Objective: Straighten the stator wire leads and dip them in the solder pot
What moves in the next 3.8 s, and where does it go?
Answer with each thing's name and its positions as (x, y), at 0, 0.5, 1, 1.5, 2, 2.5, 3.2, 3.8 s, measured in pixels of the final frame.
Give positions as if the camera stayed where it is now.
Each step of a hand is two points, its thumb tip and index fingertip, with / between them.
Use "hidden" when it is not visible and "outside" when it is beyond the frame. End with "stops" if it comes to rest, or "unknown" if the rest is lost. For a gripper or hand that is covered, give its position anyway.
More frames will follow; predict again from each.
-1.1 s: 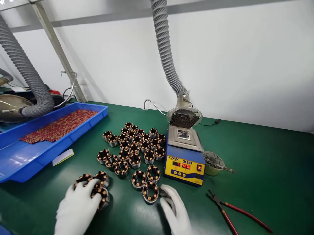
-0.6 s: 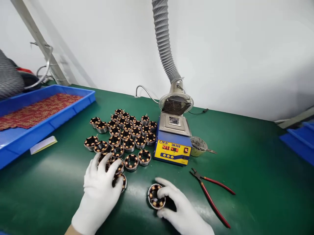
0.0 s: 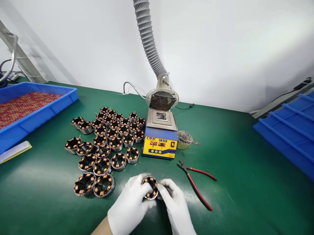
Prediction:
copper-wound motor stator: (150, 188) (161, 189) (159, 183) (159, 182) (164, 180) (160, 185) (156, 185) (156, 185)
left hand: (149, 200)/(152, 195) (168, 190)/(160, 189) (155, 164)/(156, 171) (159, 170)/(160, 171) (162, 182)/(162, 169) (159, 168)/(156, 168) (152, 162)/(150, 156) (148, 163)/(146, 163)
right hand: (157, 183)/(156, 188) (180, 178)/(166, 171) (163, 181)/(155, 173) (165, 173)/(154, 175) (171, 170)/(156, 173) (164, 180)/(157, 172) (145, 192)/(157, 186) (146, 190)/(156, 171)

